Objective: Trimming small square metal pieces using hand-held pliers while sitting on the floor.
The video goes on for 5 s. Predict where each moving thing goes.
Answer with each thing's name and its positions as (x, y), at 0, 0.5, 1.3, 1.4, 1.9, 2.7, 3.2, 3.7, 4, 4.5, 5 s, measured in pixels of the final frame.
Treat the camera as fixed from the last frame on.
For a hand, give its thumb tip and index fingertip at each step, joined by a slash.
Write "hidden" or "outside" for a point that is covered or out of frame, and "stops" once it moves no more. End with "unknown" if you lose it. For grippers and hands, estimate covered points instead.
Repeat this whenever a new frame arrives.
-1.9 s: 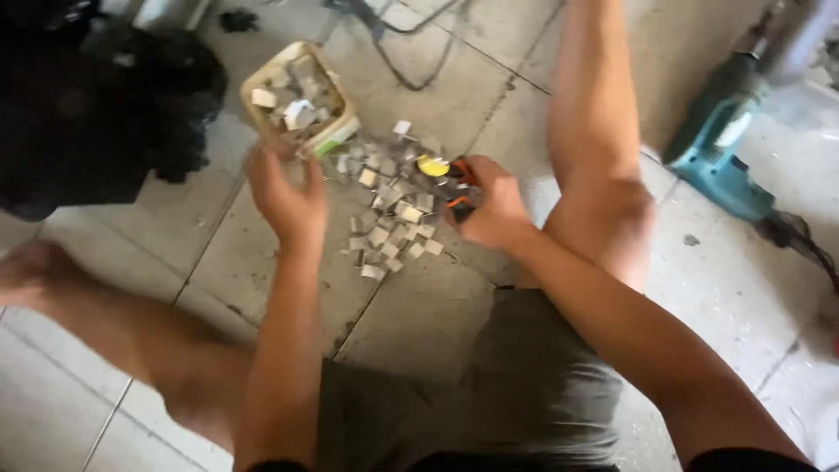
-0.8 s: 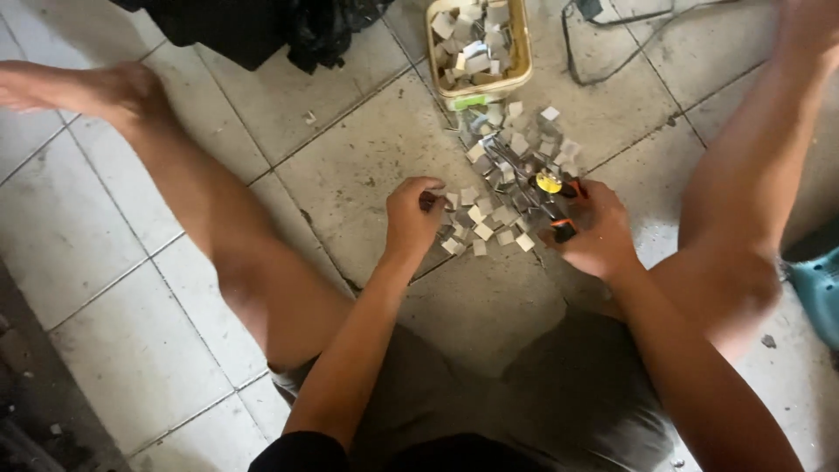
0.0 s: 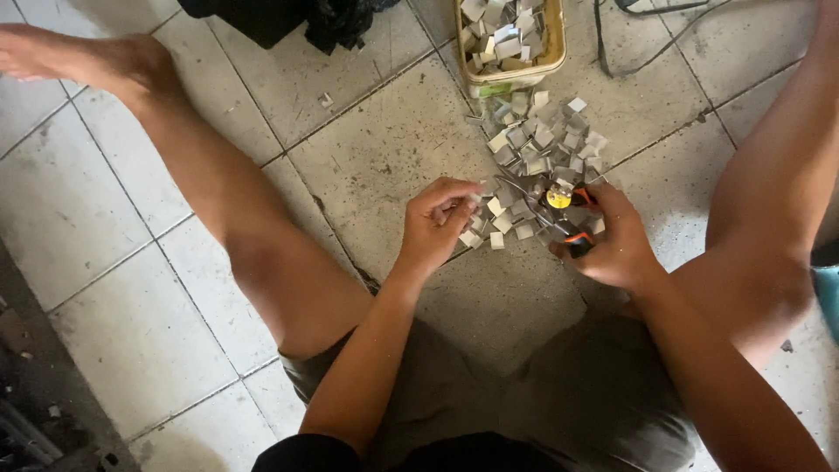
pliers with orange-black handles and yellow label: (557, 210) (538, 230) (596, 205) (615, 196) (625, 180) (580, 205) (581, 200) (561, 214) (558, 215) (570, 212) (580, 204)
small square metal piece: (480, 194) (470, 205) (480, 194) (493, 156) hidden hidden hidden hidden hidden hidden hidden
small square metal piece: hidden hidden hidden hidden hidden (470, 194) (432, 178) (431, 179) (433, 181) (439, 181) (454, 180)
left hand: (471, 201)/(479, 185) (471, 207)/(462, 177) (480, 203)/(475, 187) (497, 160)/(494, 151) (475, 132)/(481, 114) (480, 202)/(471, 180) (447, 183)/(427, 169) (438, 189)/(434, 172) (437, 190)/(435, 170) (442, 191)/(441, 171) (451, 194)/(445, 176)
right hand: (554, 245)/(575, 193) (550, 274)/(564, 205) (613, 234)/(628, 193) (611, 218)/(640, 182) (609, 218)/(627, 206) (582, 242)/(596, 221) (561, 240)/(581, 208) (573, 234)/(582, 174) (575, 238)/(586, 168) (577, 237)/(578, 217) (576, 227)/(585, 208)

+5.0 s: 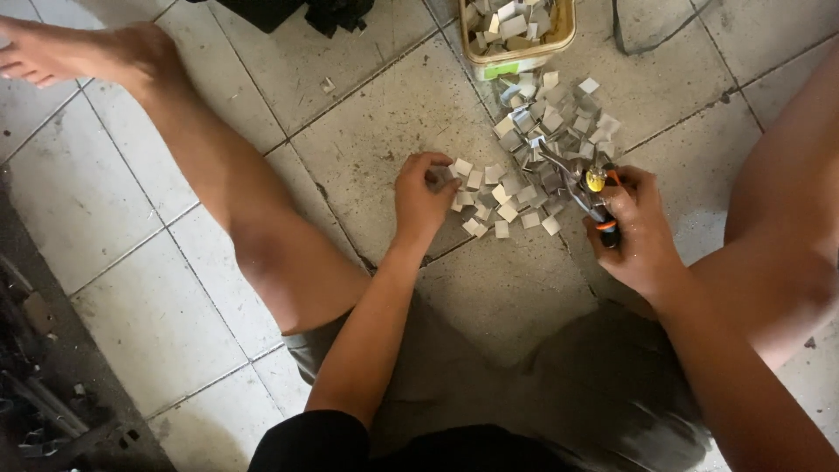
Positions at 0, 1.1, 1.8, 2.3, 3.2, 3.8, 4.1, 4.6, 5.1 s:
pliers with orange-black handles and yellow label: (591, 193) (550, 208) (551, 215) (587, 200) (571, 197) (555, 216) (556, 223) (563, 223) (554, 226)
small square metal piece: (460, 168) (479, 183) (477, 195) (501, 88) hidden hidden hidden hidden hidden
left hand: (458, 182)/(451, 164) (477, 188)/(473, 177) (474, 200)/(469, 189) (502, 92)/(499, 88) (453, 177)/(455, 170) (480, 196)/(478, 175) (480, 202)/(478, 184) stops
right hand: (587, 216)/(596, 196) (565, 229)/(583, 172) (584, 223)/(568, 199) (598, 225)/(602, 182) (585, 230)/(587, 176) (574, 238)/(569, 190) (573, 239)/(575, 197) (577, 235)/(575, 196) (584, 240)/(566, 207)

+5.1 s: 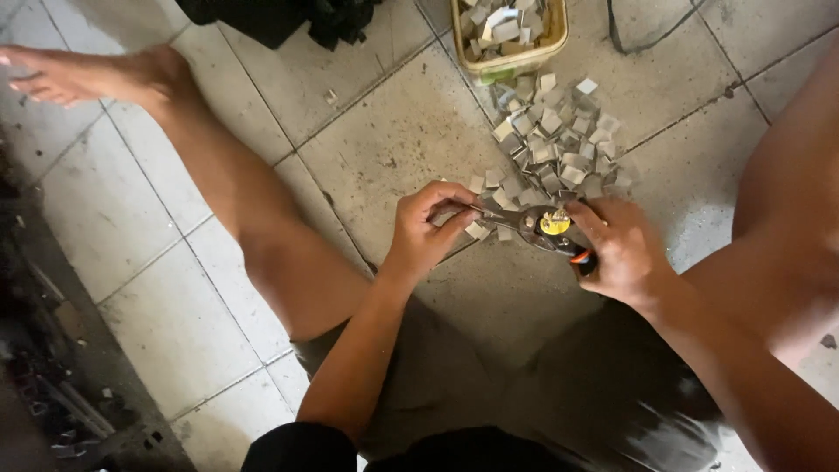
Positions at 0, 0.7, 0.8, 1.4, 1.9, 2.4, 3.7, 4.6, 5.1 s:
pliers with orange-black handles and yellow label: (552, 231) (575, 219) (575, 219) (611, 205) (606, 196) (597, 200) (585, 227) (601, 200) (560, 218)
small square metal piece: (478, 210) (516, 175) (517, 176) (499, 178) (489, 56) hidden hidden hidden hidden
small square metal piece: hidden hidden hidden hidden hidden hidden hidden (467, 217) (480, 204)
left hand: (476, 210)/(470, 199) (511, 183)/(511, 150) (514, 184)/(515, 148) (495, 188)/(498, 143) (482, 75)/(488, 57) (475, 211)/(475, 190) (486, 205)/(479, 196) (459, 229)/(468, 212) (476, 208)/(475, 203)
right hand: (583, 243)/(561, 211) (592, 245)/(587, 208) (589, 241)/(587, 205) (598, 236)/(612, 219) (595, 238)/(610, 193) (582, 241)/(604, 204) (580, 240)/(584, 205) (598, 246)/(609, 192) (566, 245)/(574, 197)

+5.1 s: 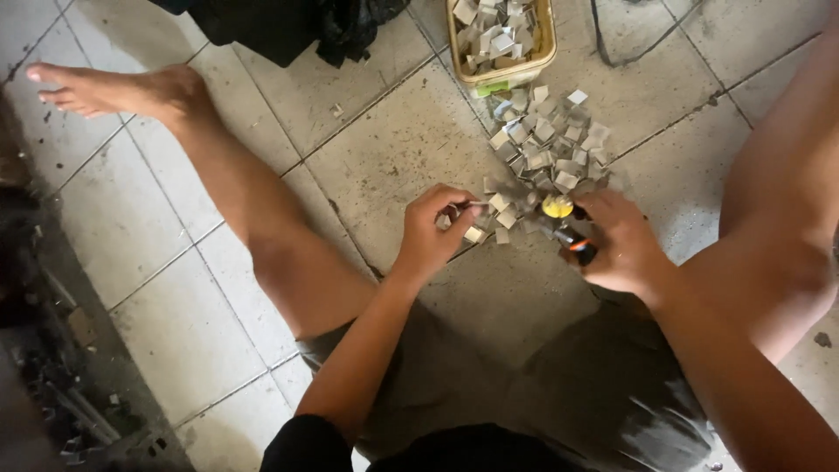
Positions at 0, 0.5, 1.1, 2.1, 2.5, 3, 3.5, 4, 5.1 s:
pliers with orange-black handles and yellow label: (556, 218) (538, 230) (545, 235) (566, 217) (614, 184) (584, 196) (541, 229) (534, 239) (576, 203)
small square metal piece: (478, 203) (467, 208) (467, 219) (482, 194) hidden hidden hidden hidden hidden
small square metal piece: hidden hidden hidden hidden hidden (453, 218) (464, 213) (473, 224) hidden
left hand: (474, 207)/(473, 202) (467, 210)/(468, 206) (468, 219)/(468, 217) (482, 194)/(478, 196) (467, 102)/(460, 76) (451, 230)/(446, 214) (461, 221)/(456, 210) (468, 228)/(465, 218) (461, 215)/(457, 201)
right hand: (562, 243)/(569, 197) (546, 257)/(544, 199) (573, 258)/(546, 219) (584, 240)/(578, 195) (603, 224)/(625, 171) (578, 242)/(596, 184) (551, 267)/(547, 209) (546, 259)/(534, 214) (582, 241)/(587, 183)

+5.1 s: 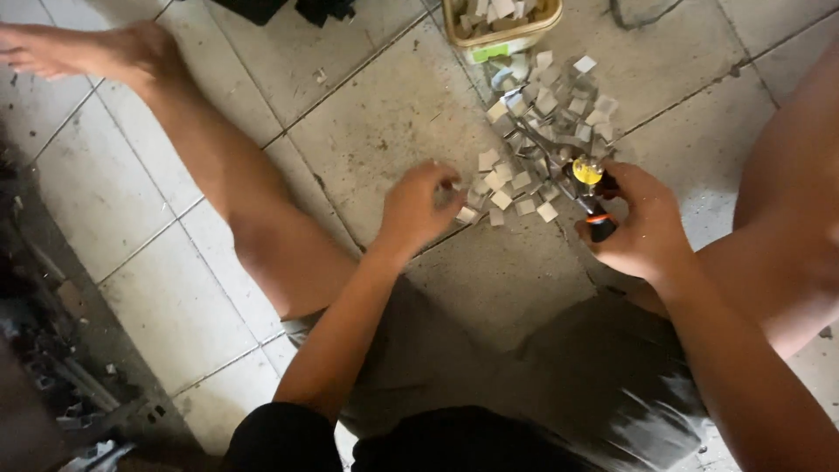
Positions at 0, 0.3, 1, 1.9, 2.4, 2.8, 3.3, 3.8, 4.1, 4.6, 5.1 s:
pliers with orange-black handles and yellow label: (585, 185) (575, 184) (532, 211) (533, 219) (575, 171) (574, 181) (562, 184) (566, 180) (567, 178) (556, 184) (554, 186)
small square metal piece: hidden (444, 225) (459, 190) (459, 198) (441, 174) (431, 111) (438, 141) outside outside outside outside
left hand: (459, 198)/(454, 182) (444, 228)/(448, 217) (456, 197)/(459, 189) (460, 201)/(446, 185) (445, 180)/(439, 166) (428, 120)/(414, 100) (437, 144)/(439, 133) outside outside outside outside
right hand: (589, 226)/(598, 163) (585, 229)/(589, 164) (548, 242)/(539, 190) (557, 247)/(535, 194) (572, 213)/(573, 167) (573, 229)/(582, 173) (557, 234)/(576, 176) (569, 231)/(580, 175) (569, 233)/(583, 180) (560, 241)/(580, 174) (557, 238)/(575, 185)

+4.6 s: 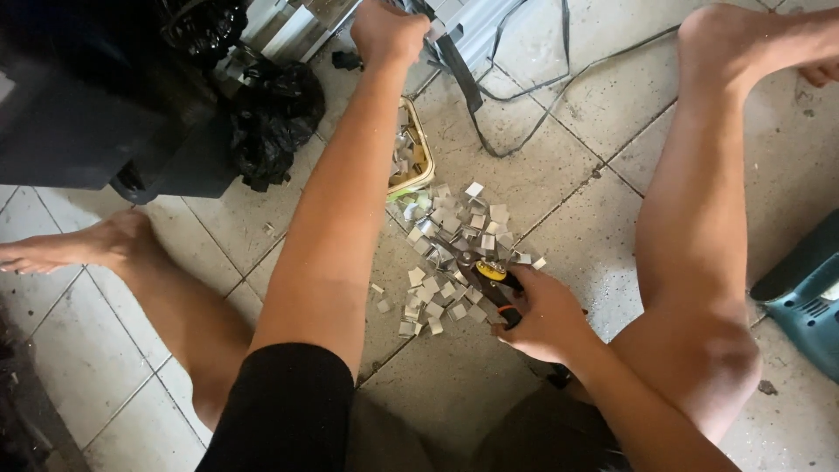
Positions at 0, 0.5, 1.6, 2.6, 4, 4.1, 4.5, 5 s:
pliers with orange-black handles and yellow label: (488, 279) (484, 283) (482, 283) (486, 283) (479, 269) (478, 268) (486, 244) (521, 248)
small square metal piece: (435, 28) (435, 26) (432, 38) (422, 42) outside outside hidden hidden
left hand: (422, 26)/(412, 29) (418, 18)/(406, 16) (413, 14)/(409, 18) (418, 51)/(405, 40) (730, 364)/(772, 341) (461, 281)/(464, 270) (413, 324)/(416, 301) (419, 323)/(406, 298)
right hand: (501, 331)/(507, 267) (493, 330)/(503, 278) (495, 336)/(498, 268) (496, 339)/(507, 270) (505, 319)/(509, 278) (501, 319)/(499, 282) (490, 296)/(494, 250) (522, 285)/(530, 240)

